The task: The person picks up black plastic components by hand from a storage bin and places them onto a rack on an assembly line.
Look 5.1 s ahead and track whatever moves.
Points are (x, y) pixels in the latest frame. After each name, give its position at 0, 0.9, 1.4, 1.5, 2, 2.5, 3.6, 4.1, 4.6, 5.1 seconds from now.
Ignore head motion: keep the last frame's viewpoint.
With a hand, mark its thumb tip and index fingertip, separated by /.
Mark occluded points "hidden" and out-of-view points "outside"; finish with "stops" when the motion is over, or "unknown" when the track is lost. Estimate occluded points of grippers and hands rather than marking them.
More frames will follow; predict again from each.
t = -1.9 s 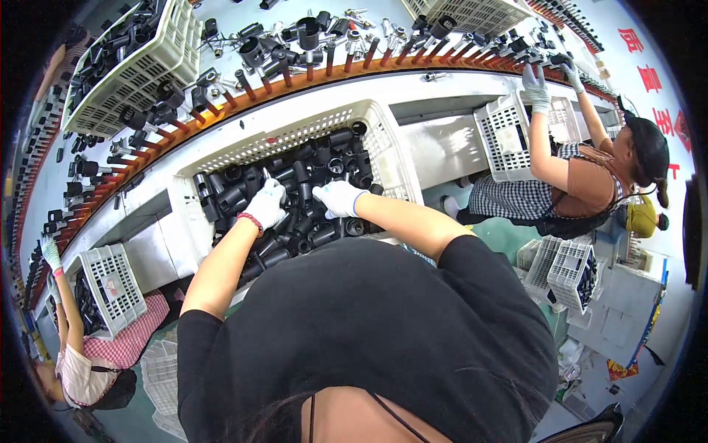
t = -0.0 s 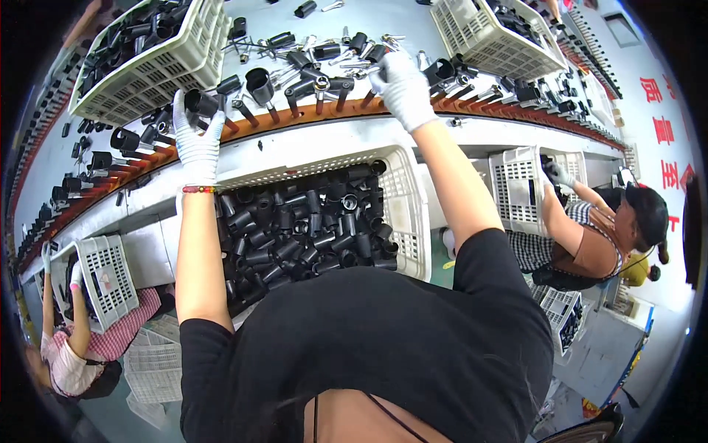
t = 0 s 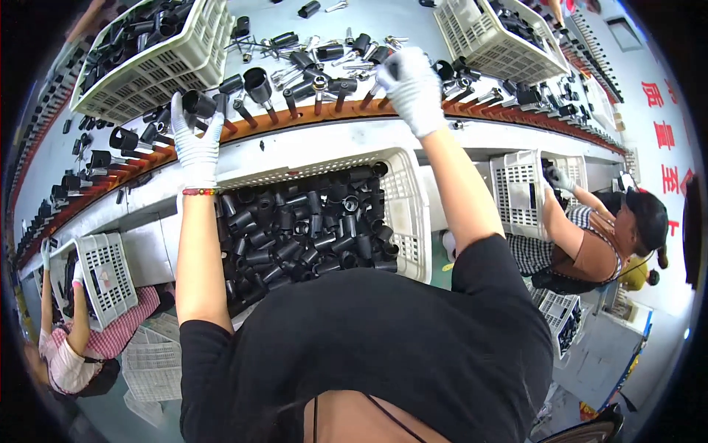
black plastic cup-shaped part: (198, 103) (106, 157) (106, 157) (106, 157) (106, 157) hidden hidden hidden hidden hidden
black plastic cup-shaped part: (393, 69) (219, 102) (219, 102) (219, 102) (219, 102) (219, 102) hidden hidden hidden hidden
black plastic cup-shaped part: hidden (252, 76) (174, 117) (174, 117) (174, 117) (174, 117) hidden hidden hidden hidden
black plastic cup-shaped part: hidden hidden (345, 192) (357, 156) (276, 58) (274, 76) hidden hidden hidden hidden
black plastic cup-shaped part: hidden hidden hidden hidden hidden (253, 226) (205, 101) (155, 130) (107, 164) (107, 164)
black plastic cup-shaped part: hidden hidden hidden hidden hidden hidden (381, 117) (363, 55) (268, 77) (268, 77)
left hand: (221, 115)/(182, 93) (269, 80)/(259, 69) (259, 163)/(255, 143) (284, 222)/(284, 206) (294, 238)/(291, 235) (293, 196)/(284, 176) (242, 83)/(234, 80) (213, 121)/(187, 115) (308, 206)/(308, 183) (329, 172)/(324, 159)
right hand: (380, 72)/(395, 65) (349, 232)/(351, 217) (333, 206)/(341, 184) (339, 173)/(350, 149) (265, 81)/(270, 65) (340, 246)/(338, 229) (359, 131)/(365, 119) (352, 63)/(359, 53) (267, 121)/(265, 103) (316, 224)/(316, 206)

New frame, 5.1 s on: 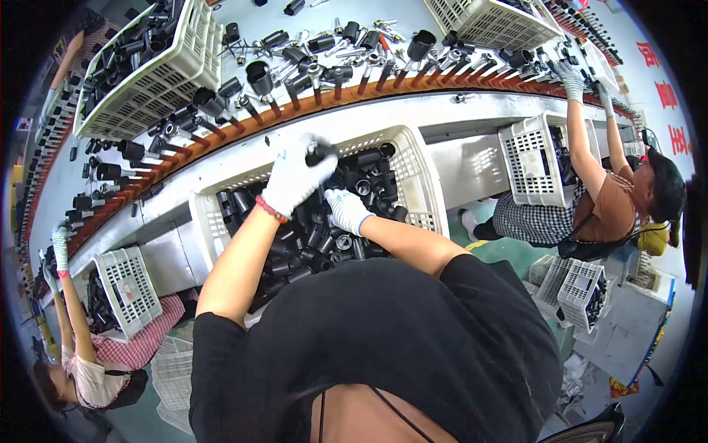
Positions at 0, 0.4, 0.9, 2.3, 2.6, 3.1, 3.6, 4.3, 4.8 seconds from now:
black plastic cup-shaped part: (320, 152) (311, 56) (240, 78) hidden hidden hidden hidden hidden hidden
black plastic cup-shaped part: hidden (390, 121) (403, 42) (264, 67) hidden hidden hidden hidden hidden
black plastic cup-shaped part: hidden hidden hidden (306, 73) (340, 52) (273, 79) (273, 79) hidden hidden
black plastic cup-shaped part: hidden hidden hidden (365, 251) (414, 198) (445, 45) (362, 50) stops
black plastic cup-shaped part: hidden hidden hidden hidden hidden hidden hidden (350, 147) (317, 55)
left hand: (333, 159)/(326, 147) (331, 63)/(315, 54) (263, 79)/(246, 59) (328, 82)/(322, 78) (361, 53)/(352, 45) (300, 105)/(269, 91) (349, 215)/(359, 206) (362, 156)/(355, 146) (335, 60)/(318, 47)
right hand: (329, 215)/(328, 197) (369, 123)/(376, 117) (389, 36)/(400, 34) (360, 271)/(353, 245) (402, 205)/(407, 178) (426, 37)/(435, 37) (353, 151)/(349, 143) (353, 201)/(354, 199) (370, 202)/(371, 177)

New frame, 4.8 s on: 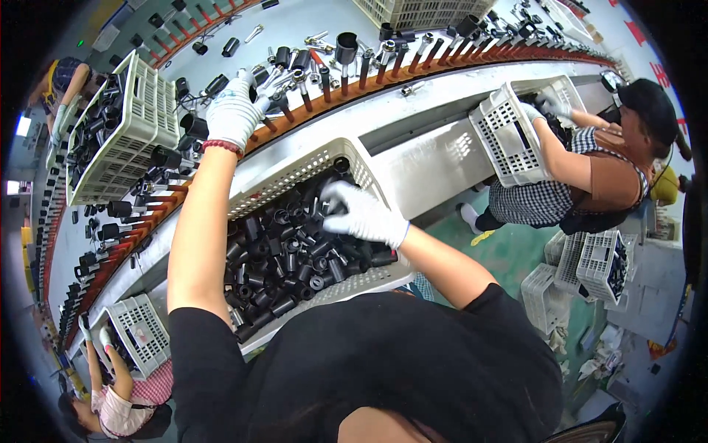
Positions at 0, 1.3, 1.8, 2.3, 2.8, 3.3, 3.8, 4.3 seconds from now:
black plastic cup-shaped part: (333, 205) (232, 91) (168, 154) (168, 154) hidden hidden hidden hidden
black plastic cup-shaped part: hidden hidden hidden (240, 245) (215, 114) (139, 173) (139, 173) hidden
black plastic cup-shaped part: hidden hidden hidden hidden hidden (321, 252) (317, 239) (366, 137)
black plastic cup-shaped part: hidden hidden hidden hidden hidden hidden (298, 228) (207, 118)
left hand: (267, 92)/(250, 84) (325, 264)/(332, 247) (324, 260)/(325, 249) (234, 256)/(237, 236) (229, 105)/(216, 105) (199, 136)/(178, 113) (307, 245)/(307, 212) (227, 108)/(212, 107)
right hand: (328, 224)/(327, 198) (230, 103)/(228, 90) (198, 141)/(187, 124) (337, 268)/(325, 255) (346, 279)/(342, 274) (332, 260)/(317, 251) (329, 235)/(310, 218) (367, 110)/(369, 101)

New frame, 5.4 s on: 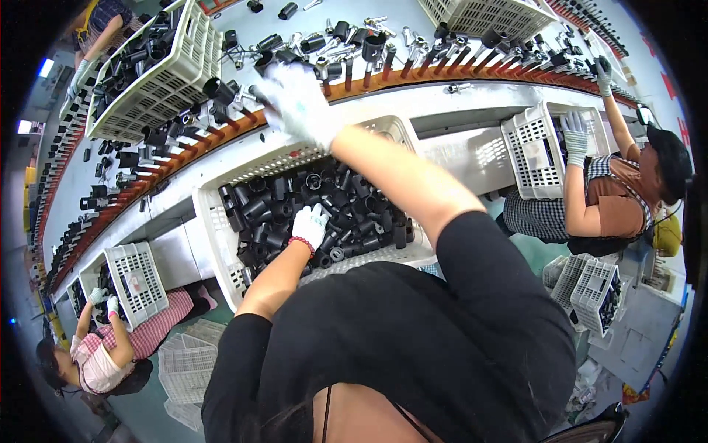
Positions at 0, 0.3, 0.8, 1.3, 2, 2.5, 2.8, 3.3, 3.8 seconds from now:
black plastic cup-shaped part: hidden hidden (308, 97) (262, 65) hidden hidden hidden hidden hidden
black plastic cup-shaped part: hidden hidden (334, 182) (430, 58) (319, 50) (319, 50) (319, 50) (319, 50) hidden
black plastic cup-shaped part: hidden hidden hidden hidden hidden hidden (321, 141) (304, 58) (249, 80)
black plastic cup-shaped part: hidden hidden hidden hidden hidden hidden (373, 128) (397, 129) (424, 28)
left hand: (321, 222)/(324, 215) (321, 221)/(322, 207) (329, 100)/(321, 93) (277, 69)/(263, 64) (324, 200)/(323, 177) (315, 191)/(309, 185) (320, 148)/(309, 142) (309, 54)/(297, 50) (255, 84)/(249, 80)
right hand: (266, 112)/(259, 90) (360, 197)/(361, 197) (334, 193)/(333, 174) (421, 52)/(426, 55) (317, 137)/(315, 126) (340, 192)/(343, 185) (358, 148)/(365, 127) (380, 137)/(386, 121) (401, 27)/(409, 26)

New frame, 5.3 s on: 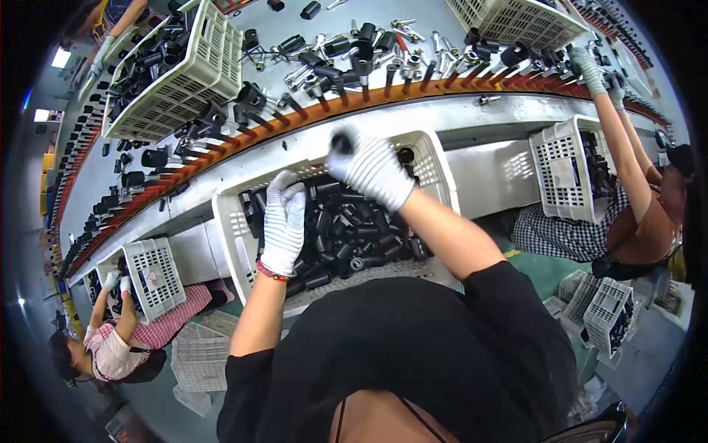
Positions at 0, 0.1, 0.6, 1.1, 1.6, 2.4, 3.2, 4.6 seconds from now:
black plastic cup-shaped part: (343, 144) (425, 78) (356, 52) (294, 72) (294, 72) hidden hidden hidden
black plastic cup-shaped part: hidden hidden hidden (289, 229) (272, 194) (288, 65) (176, 132) hidden
black plastic cup-shaped part: hidden hidden hidden hidden (331, 220) (453, 134) (346, 57) (192, 125)
left hand: (305, 192)/(298, 171) (320, 212)/(309, 188) (311, 236)/(297, 198) (298, 239)/(284, 217) (275, 188)/(272, 184) (307, 67)/(296, 65) (277, 193)/(246, 182) (292, 204)/(270, 188)
right hand: (343, 145)/(342, 129) (395, 75)/(404, 69) (336, 60)/(349, 46) (337, 219)/(322, 204) (340, 217)/(330, 210) (449, 122)/(447, 113) (340, 65)/(338, 43) (316, 67)/(330, 53)

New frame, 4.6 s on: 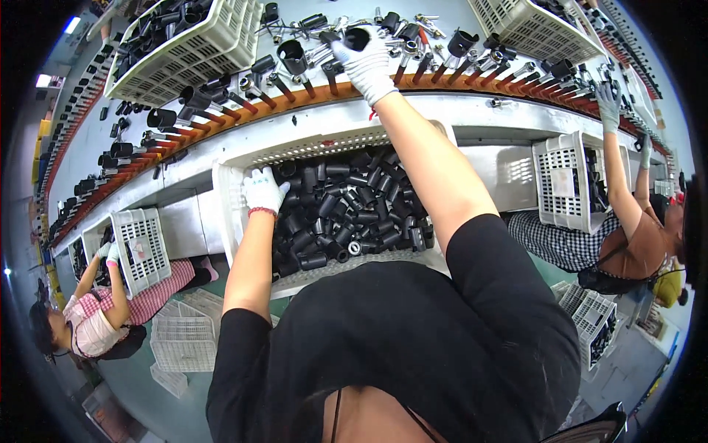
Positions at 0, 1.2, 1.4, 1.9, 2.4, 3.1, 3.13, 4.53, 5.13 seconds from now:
black plastic cup-shaped part: hidden (331, 81) (312, 48) (255, 68) (200, 94) hidden hidden hidden hidden
black plastic cup-shaped part: hidden (445, 112) (437, 115) (430, 27) (366, 37) hidden hidden hidden hidden
black plastic cup-shaped part: hidden hidden hidden hidden hidden (374, 117) (383, 106) (244, 67) hidden
black plastic cup-shaped part: hidden hidden hidden hidden hidden (333, 190) (335, 190) (355, 43) (355, 43)
left hand: (286, 188)/(264, 170) (348, 81)/(331, 73) (329, 46)/(307, 39) (278, 68)/(251, 47) (324, 200)/(320, 183) (380, 136)/(372, 104) (387, 124)/(381, 91) (327, 191)/(333, 175) (366, 155)/(359, 138)
right hand: (327, 49)/(342, 37) (447, 101)/(447, 100) (440, 103)/(441, 99) (417, 33)/(432, 25) (338, 153)/(334, 144) (335, 199)/(335, 190) (335, 200)/(337, 195) (362, 118)/(368, 111) (382, 174)/(385, 151)

